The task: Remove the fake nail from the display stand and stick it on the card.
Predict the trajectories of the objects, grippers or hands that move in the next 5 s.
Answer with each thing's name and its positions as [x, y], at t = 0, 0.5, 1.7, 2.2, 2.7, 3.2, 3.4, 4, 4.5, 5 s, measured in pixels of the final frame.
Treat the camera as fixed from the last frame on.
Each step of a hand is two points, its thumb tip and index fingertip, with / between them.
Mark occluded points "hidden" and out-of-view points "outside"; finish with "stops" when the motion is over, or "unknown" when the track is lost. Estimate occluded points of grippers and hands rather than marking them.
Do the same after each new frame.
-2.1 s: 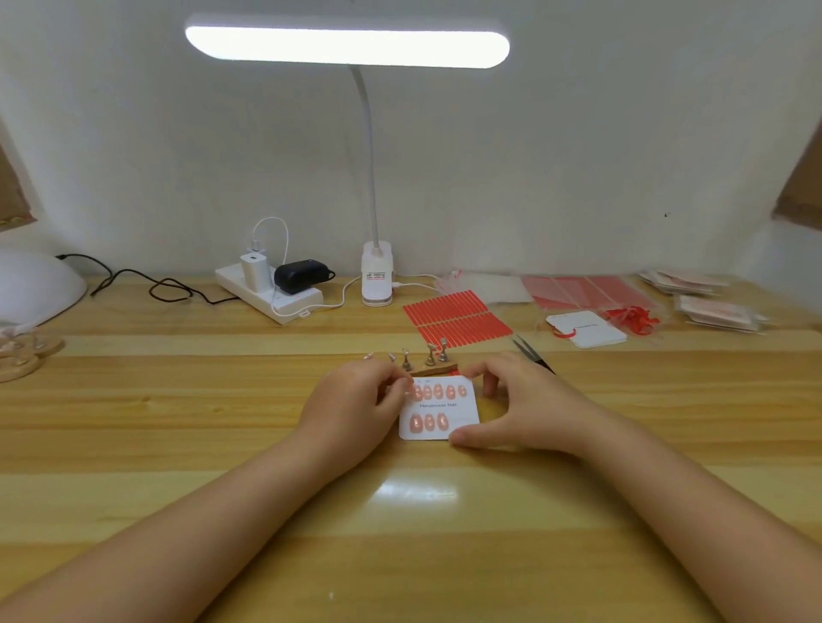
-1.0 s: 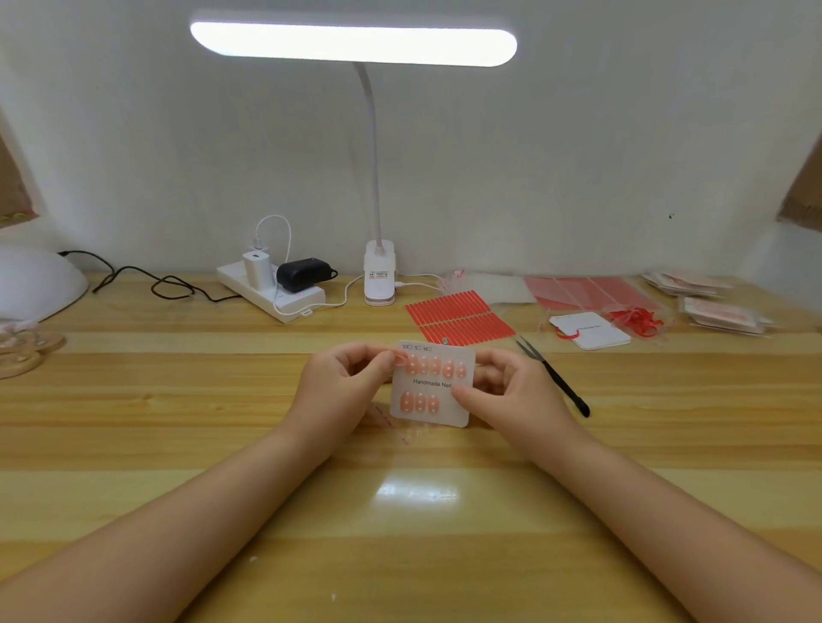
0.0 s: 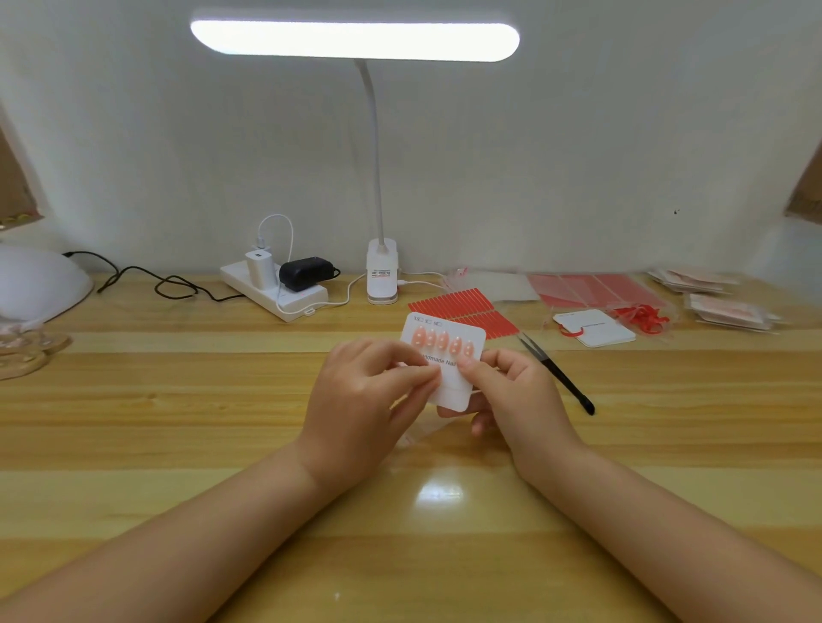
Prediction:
white nail display card: [442, 361] [442, 341] [439, 348] [442, 347] [437, 352] [438, 356] [444, 340] [435, 344] [440, 350] [442, 350]
pink fake nail: [437, 372] [429, 351] [446, 372] [447, 372] [440, 370] [445, 375] [453, 364] [449, 367] [456, 370] hidden
left hand: [433, 375]/[431, 373] [421, 356]/[423, 344] [437, 370]/[442, 368] [441, 372]/[435, 362] [432, 363]/[424, 365] [440, 378]/[437, 375] [427, 359]/[424, 317] [411, 352]/[415, 355] [419, 358]/[409, 342] [421, 356]/[414, 347]
right hand: [455, 358]/[452, 370] [459, 346]/[453, 347] [456, 346]/[441, 362] [461, 345]/[445, 359] [454, 350]/[441, 364] [457, 347]/[442, 363] [466, 340]/[453, 350] [442, 362]/[433, 371] [449, 361]/[435, 377] [451, 356]/[438, 379]

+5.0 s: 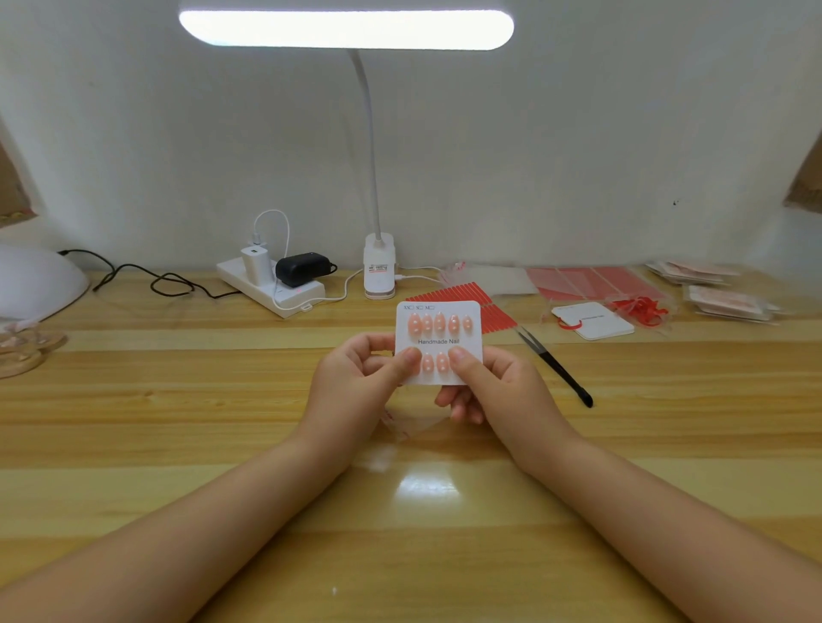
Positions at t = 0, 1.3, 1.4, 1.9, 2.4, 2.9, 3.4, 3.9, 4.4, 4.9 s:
white nail display card: [438, 343] [446, 351] [445, 352] [437, 351] [437, 348] [434, 407] [437, 416] stops
pink fake nail: hidden hidden hidden hidden [454, 367] [447, 417] [457, 416] stops
small pink fake nail: hidden hidden hidden hidden hidden [368, 348] [368, 348] [378, 359] [432, 363] [432, 363]
small metal nail holder peg: hidden hidden hidden hidden hidden [370, 359] [370, 359] [373, 366] [428, 369] [426, 371]
left hand: [418, 350]/[410, 341] [428, 362]/[438, 365] [434, 366]/[439, 365] [423, 370]/[433, 364] [427, 366]/[414, 329] [431, 398]/[418, 368] [373, 355]/[355, 339] [377, 361]/[379, 360] [424, 380]/[431, 366] [416, 378]/[431, 371]
right hand: [448, 349]/[435, 373] [435, 365]/[427, 369] [436, 367]/[427, 368] [434, 367]/[422, 373] [452, 340]/[445, 367] [490, 338]/[483, 372] [485, 339]/[481, 376] [481, 341]/[478, 382] [432, 374]/[430, 350] [437, 367]/[427, 363]

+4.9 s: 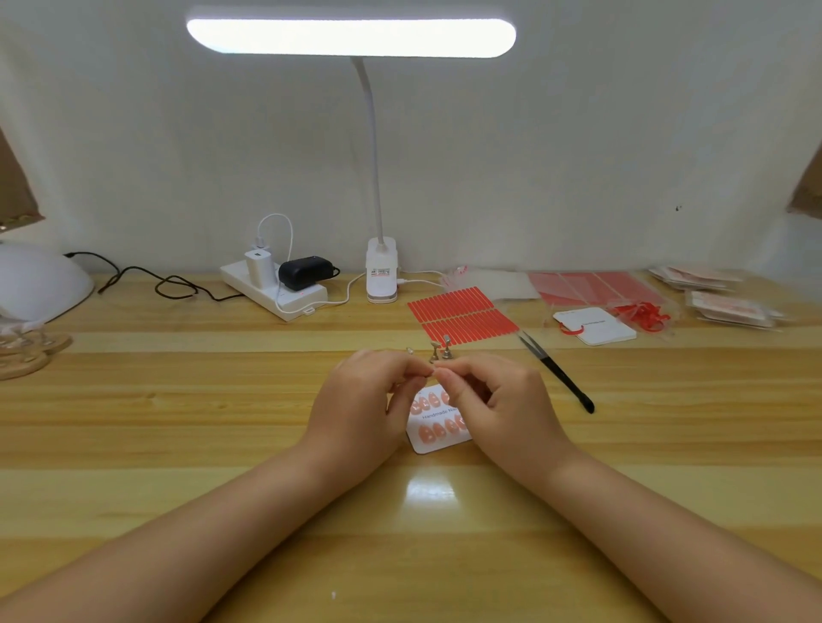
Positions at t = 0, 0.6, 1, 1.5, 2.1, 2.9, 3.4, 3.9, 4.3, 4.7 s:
small metal nail holder peg: [428, 376] [426, 378] [425, 379] [428, 380] [432, 381] [432, 388] [430, 386] [428, 384] [410, 374] [393, 366]
right hand: [438, 372]/[428, 368] [440, 366]/[435, 377] [430, 385]/[426, 374] [434, 384]/[430, 372] [437, 383]/[428, 372] [437, 393]/[424, 382] [431, 388]/[415, 367] [441, 389]/[424, 374] [435, 387]/[427, 376] [434, 379]/[428, 372]

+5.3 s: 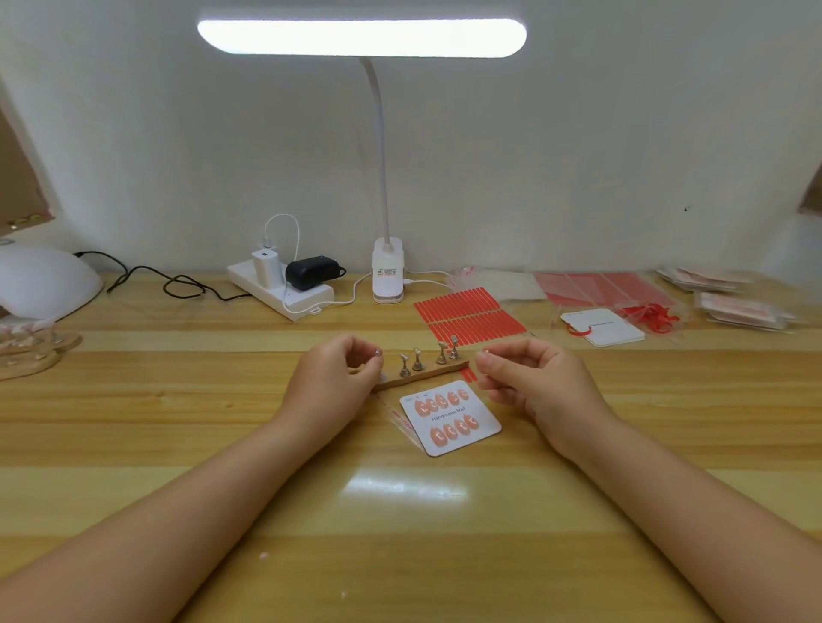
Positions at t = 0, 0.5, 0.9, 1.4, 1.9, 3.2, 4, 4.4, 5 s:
white nail display card: [450, 417] [450, 417] [450, 417] [450, 417] [450, 417] [449, 416] [448, 409] [451, 399] [456, 339]
pink fake nail: [470, 421] [470, 421] hidden hidden hidden [468, 420] [468, 417] [467, 412] [459, 362]
small pink fake nail: [484, 353] [473, 361] [444, 378] [442, 371] [445, 372] hidden [433, 391] [442, 380] [433, 354]
left hand: [382, 354]/[383, 355] [383, 359]/[377, 329] [437, 378]/[446, 363] [442, 379]/[447, 379] [438, 378]/[453, 359] [430, 397]/[432, 390] [435, 393]/[435, 385] [437, 390]/[437, 375] [429, 366]/[430, 342]
right hand: [479, 362]/[480, 352] [471, 367]/[468, 360] [436, 396]/[442, 377] [441, 382]/[437, 384] [443, 382]/[439, 388] [454, 436]/[458, 371] [452, 438]/[452, 384] [456, 392]/[459, 394] [467, 350]/[456, 360]

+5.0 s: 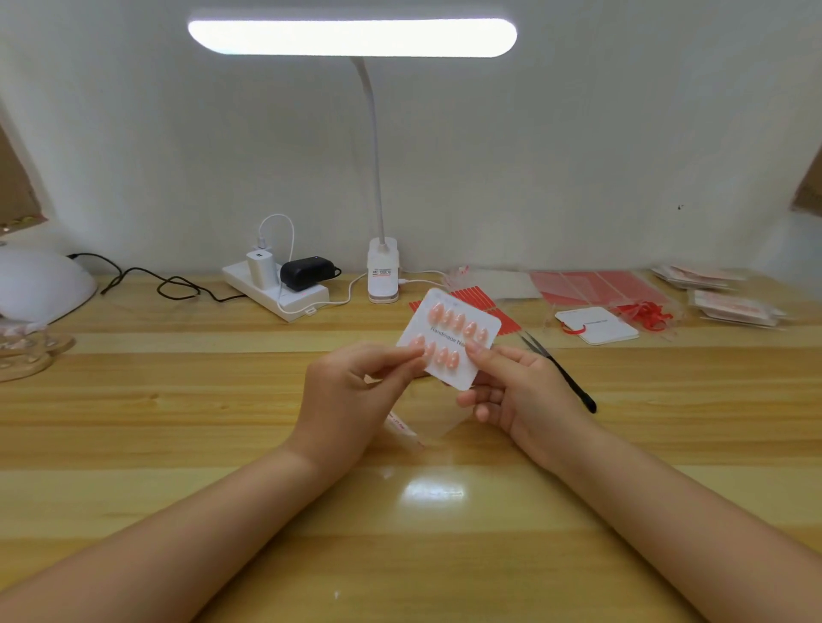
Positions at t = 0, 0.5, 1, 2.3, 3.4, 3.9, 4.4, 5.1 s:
white nail display card: [448, 338] [449, 336] [435, 352] [430, 357] [440, 322] [438, 308] [423, 315] [422, 312]
pink fake nail: [452, 361] [448, 358] hidden hidden [461, 342] [454, 328] hidden hidden
small pink fake nail: [426, 353] [431, 363] [437, 375] [440, 375] [474, 338] [470, 328] [448, 335] [448, 335]
left hand: [422, 366]/[423, 341] [430, 361]/[422, 355] [432, 372]/[427, 372] [436, 370]/[432, 369] [420, 335]/[410, 328] [418, 316]/[388, 275] [445, 330]/[433, 331] [441, 333]/[436, 331]
right hand: [461, 349]/[450, 359] [459, 349]/[448, 366] [441, 362]/[431, 387] [441, 360]/[430, 391] [468, 331]/[460, 355] [479, 312]/[458, 345] [456, 314]/[440, 364] [457, 310]/[435, 355]

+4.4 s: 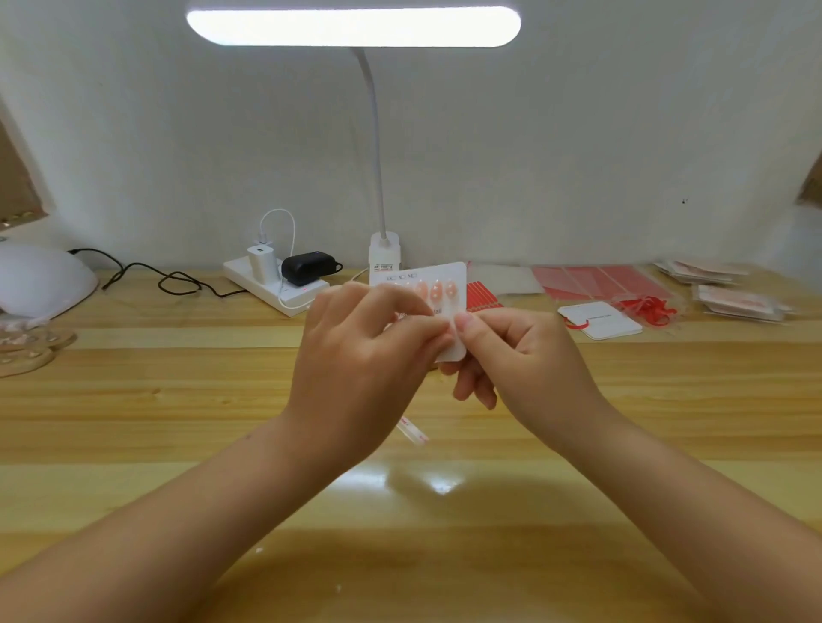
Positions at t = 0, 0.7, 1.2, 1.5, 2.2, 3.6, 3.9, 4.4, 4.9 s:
white nail display card: [425, 308] [425, 306] [436, 294] [437, 304] [445, 311] [419, 344] stops
pink fake nail: hidden hidden [454, 317] [453, 328] [467, 330] hidden hidden hidden hidden
small pink fake nail: [451, 329] [450, 329] [468, 317] [467, 326] [480, 327] hidden hidden hidden hidden
left hand: [448, 324]/[435, 324] [443, 326]/[438, 325] [400, 292]/[369, 256] [402, 302]/[410, 300] [413, 316]/[420, 313] [420, 310]/[415, 305] [412, 299]/[419, 291] [424, 309]/[424, 298] [426, 309]/[416, 312]
right hand: [459, 307]/[443, 358] [459, 304]/[437, 349] [476, 299]/[454, 326] [460, 317]/[445, 340] [475, 309]/[464, 348] [430, 341]/[407, 353] [434, 337]/[411, 354] [435, 331]/[409, 362] [440, 333]/[407, 360]

